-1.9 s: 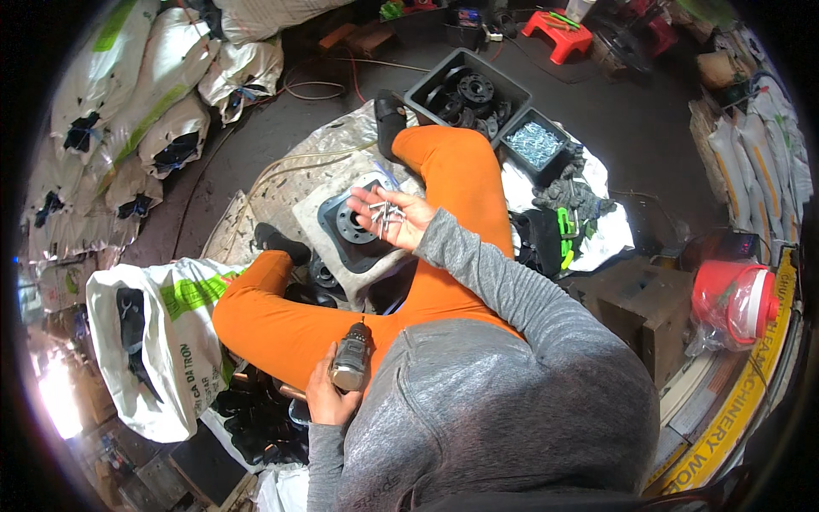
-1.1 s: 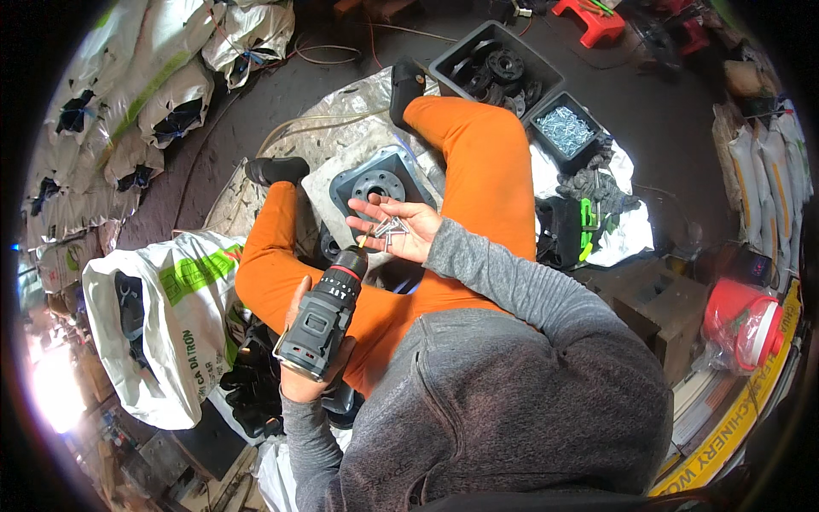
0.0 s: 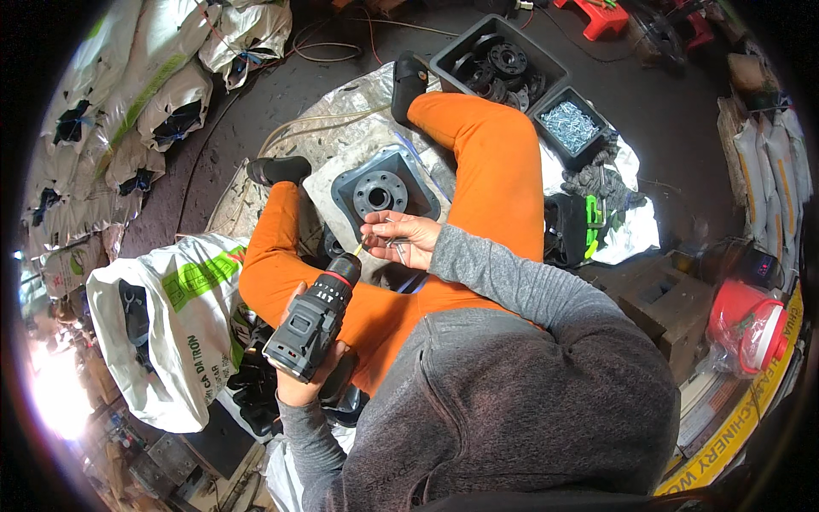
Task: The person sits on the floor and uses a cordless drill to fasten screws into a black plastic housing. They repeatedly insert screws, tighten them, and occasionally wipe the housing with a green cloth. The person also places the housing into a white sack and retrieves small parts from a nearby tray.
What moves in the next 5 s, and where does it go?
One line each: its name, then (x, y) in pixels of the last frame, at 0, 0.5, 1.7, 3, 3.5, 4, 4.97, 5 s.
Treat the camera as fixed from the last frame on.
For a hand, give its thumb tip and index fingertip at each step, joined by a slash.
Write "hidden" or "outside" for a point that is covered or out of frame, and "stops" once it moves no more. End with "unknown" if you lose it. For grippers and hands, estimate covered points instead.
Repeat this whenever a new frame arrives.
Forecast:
cordless drill: (311, 321) (311, 323) (299, 243) (304, 212) (315, 210) (276, 240) (355, 324) (355, 324)
left hand: (343, 345)/(312, 297) (343, 349)/(314, 300) (319, 266)/(310, 248) (321, 238)/(309, 217) (332, 233)/(324, 207) (299, 257)/(290, 248) (361, 341)/(341, 302) (361, 341)/(341, 302)
right hand: (379, 222)/(366, 218) (381, 231)/(361, 231) (388, 185)/(395, 198) (382, 192)/(395, 201) (386, 195)/(398, 205) (384, 187)/(395, 193) (385, 179)/(391, 192) (385, 179)/(391, 193)

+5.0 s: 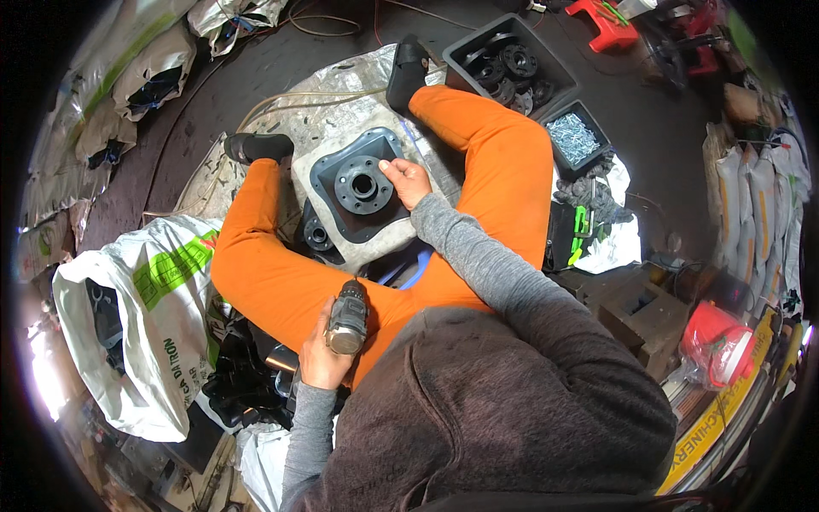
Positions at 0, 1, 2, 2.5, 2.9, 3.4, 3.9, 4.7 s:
cordless drill: (346, 320) (325, 314) (305, 307) (312, 317) (309, 313) (311, 314) (315, 301) (309, 237)
handful of silver screws: hidden hidden (408, 232) (398, 240) (396, 237) (393, 246) (390, 243) hidden
left hand: (352, 338)/(331, 297) (346, 331)/(322, 299) (337, 332)/(320, 304) (339, 335)/(323, 313) (335, 334)/(319, 309) (337, 339)/(313, 300) (343, 322)/(323, 289) (328, 269)/(317, 241)
right hand: (380, 165)/(383, 180) (400, 152)/(389, 168) (398, 198)/(369, 202) (384, 214)/(359, 207) (379, 213)/(374, 208) (375, 220)/(370, 218) (374, 217)/(367, 219) (369, 180)/(368, 189)

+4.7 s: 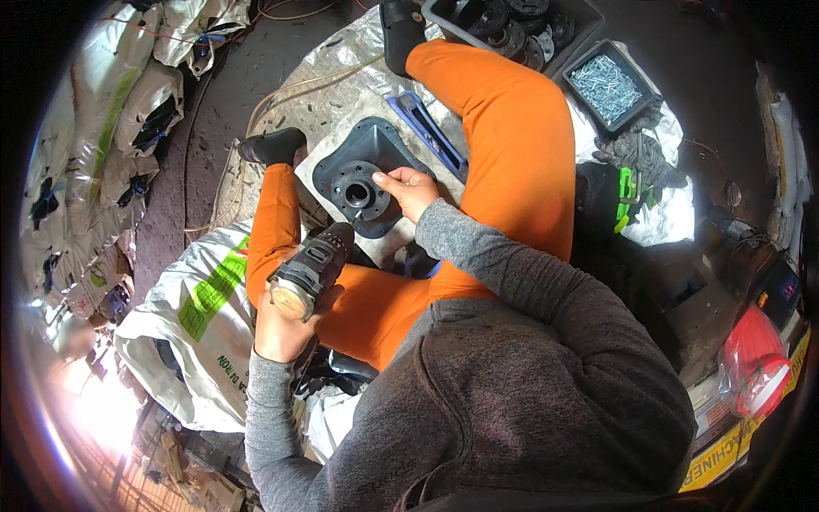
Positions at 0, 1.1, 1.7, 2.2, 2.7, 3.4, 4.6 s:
cordless drill: (310, 271) (347, 300) (314, 286) (326, 289) (329, 289) (322, 262) (320, 285)
handful of silver screws: hidden (428, 192) (411, 237) (413, 230) (409, 230) hidden (424, 217)
left hand: (332, 299)/(319, 272) (375, 339)/(362, 316) (350, 338)/(333, 321) (357, 334)/(344, 319) (362, 327)/(340, 292) (359, 280)/(342, 241) (356, 333)/(340, 308)
right hand: (374, 177)/(379, 182) (415, 155)/(400, 161) (386, 214)/(371, 221) (387, 206)/(378, 208) (386, 202)/(379, 208) (374, 205)/(383, 204) (410, 180)/(385, 204)

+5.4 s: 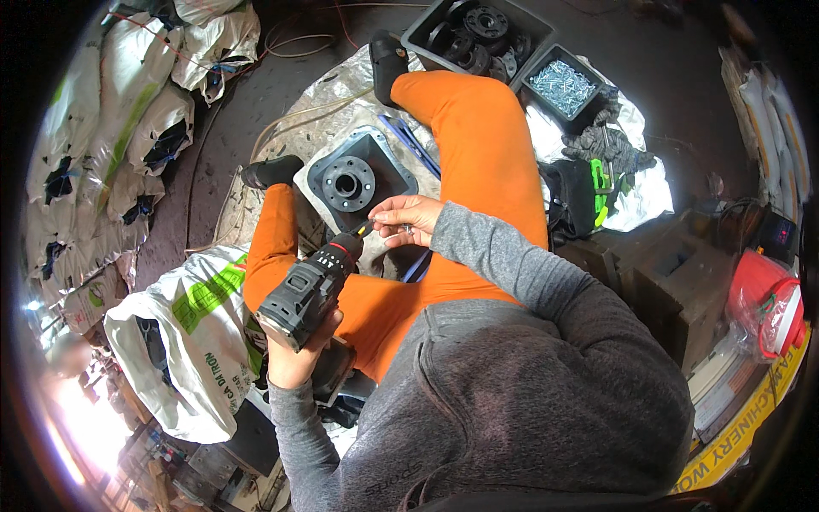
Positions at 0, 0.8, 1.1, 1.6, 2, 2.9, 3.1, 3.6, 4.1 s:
cordless drill: (308, 293) (292, 267) (287, 218) (289, 213) (302, 208) (360, 352) stops
black plastic housing with round flange: (353, 179) (353, 179) (354, 183) (351, 190) (353, 196) (302, 224) (234, 321) (334, 382) (334, 382)
black plastic housing: hidden hidden hidden hidden hidden hidden (159, 342) (159, 342) (165, 321)
left hand: (332, 316)/(319, 294) (313, 290)/(302, 261) (308, 236)/(300, 210) (295, 232)/(292, 208) (320, 214)/(310, 184) (338, 357)/(304, 319) (258, 395)/(253, 380) (291, 412)/(293, 411) (162, 336)/(174, 331)
right hand: (378, 214)/(371, 216) (387, 184)/(375, 194) (365, 174)/(367, 179) (357, 196)/(364, 199) (358, 196)/(367, 200) (320, 205)/(322, 211) (236, 299)/(239, 297) (334, 144)/(330, 145) (491, 40)/(470, 39)

